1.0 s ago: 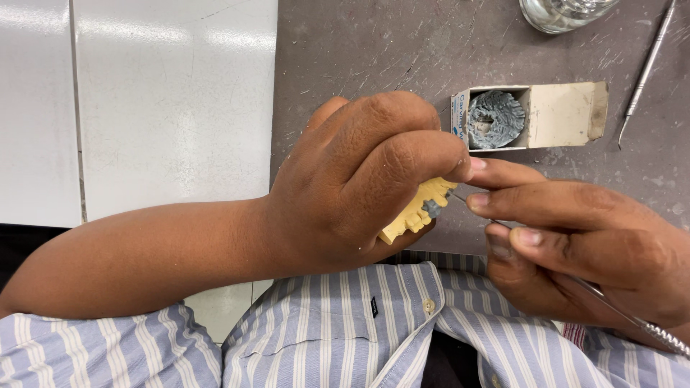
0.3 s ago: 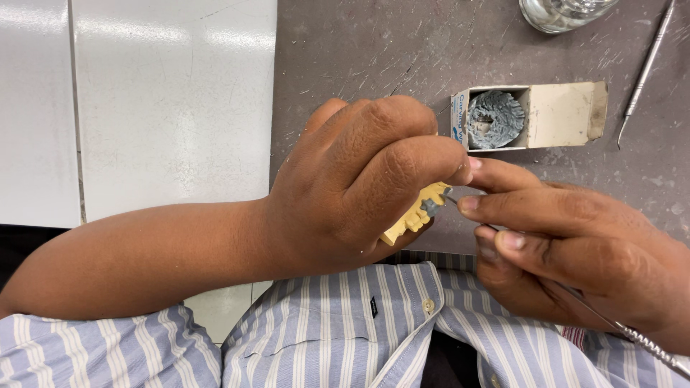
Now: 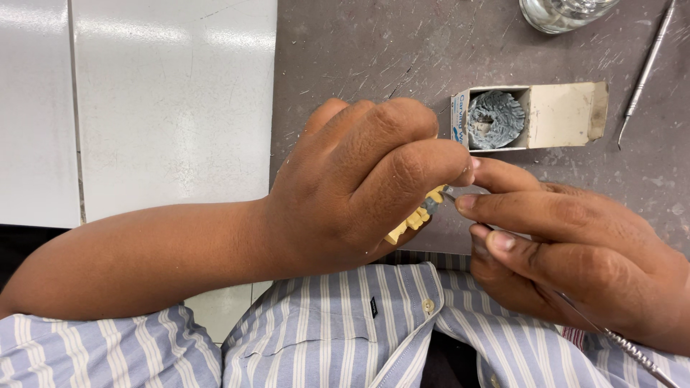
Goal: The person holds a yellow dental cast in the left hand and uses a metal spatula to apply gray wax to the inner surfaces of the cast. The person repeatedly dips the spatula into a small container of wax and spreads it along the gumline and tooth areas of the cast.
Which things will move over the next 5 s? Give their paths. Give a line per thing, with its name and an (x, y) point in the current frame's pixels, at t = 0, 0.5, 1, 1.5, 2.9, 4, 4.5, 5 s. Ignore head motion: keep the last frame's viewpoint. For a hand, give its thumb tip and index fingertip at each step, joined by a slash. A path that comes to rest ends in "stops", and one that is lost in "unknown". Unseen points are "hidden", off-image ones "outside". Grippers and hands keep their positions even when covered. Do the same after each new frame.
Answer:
yellow dental cast: (415, 214) (421, 205) (426, 202) (418, 212) (434, 157) (430, 123) (435, 169) (434, 165)
metal wax spatula: (561, 294) (582, 288) (583, 298) (568, 302) (549, 201) (532, 183) (552, 195) (537, 185)
left hand: (439, 174)/(452, 164) (443, 206)/(451, 164) (445, 230)/(453, 163) (449, 196)/(449, 166) (452, 226)/(464, 110) (435, 161)/(422, 80) (445, 198)/(414, 157) (441, 177)/(442, 145)
right hand: (493, 256)/(486, 234) (525, 239)/(486, 218) (534, 252)/(495, 230) (520, 255)/(498, 250) (452, 200)/(476, 178) (469, 165)/(488, 124) (482, 182)/(499, 155) (483, 168)/(489, 141)

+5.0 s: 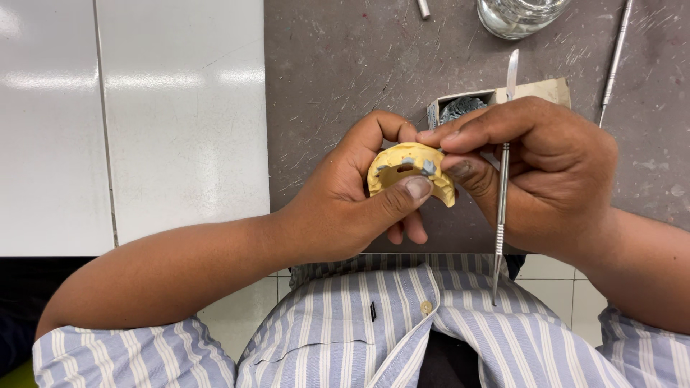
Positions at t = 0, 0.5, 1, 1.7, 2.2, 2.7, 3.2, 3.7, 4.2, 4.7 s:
yellow dental cast: (411, 169) (409, 161) (401, 178) (397, 189) (399, 192) stops
metal wax spatula: (503, 178) (544, 175) (569, 235) (514, 285) (517, 284) (520, 283) (525, 283) (525, 286) (537, 282) (549, 268)
left hand: (417, 180)/(420, 152) (419, 174)/(437, 132) (441, 206)/(438, 164) (437, 198)/(416, 157) (437, 200)/(417, 163) (438, 205)/(418, 163) (440, 205)/(420, 164) (440, 209)/(420, 165) (439, 206)/(419, 162) (437, 225)/(429, 160)
right hand: (453, 167)/(456, 143) (497, 149)/(479, 116) (499, 201)/(511, 176) (448, 262)/(468, 241) (447, 256)/(465, 240) (453, 255)/(464, 239) (458, 255)/(463, 239) (457, 257)/(470, 248) (487, 245)/(483, 239) (484, 248)/(504, 224)

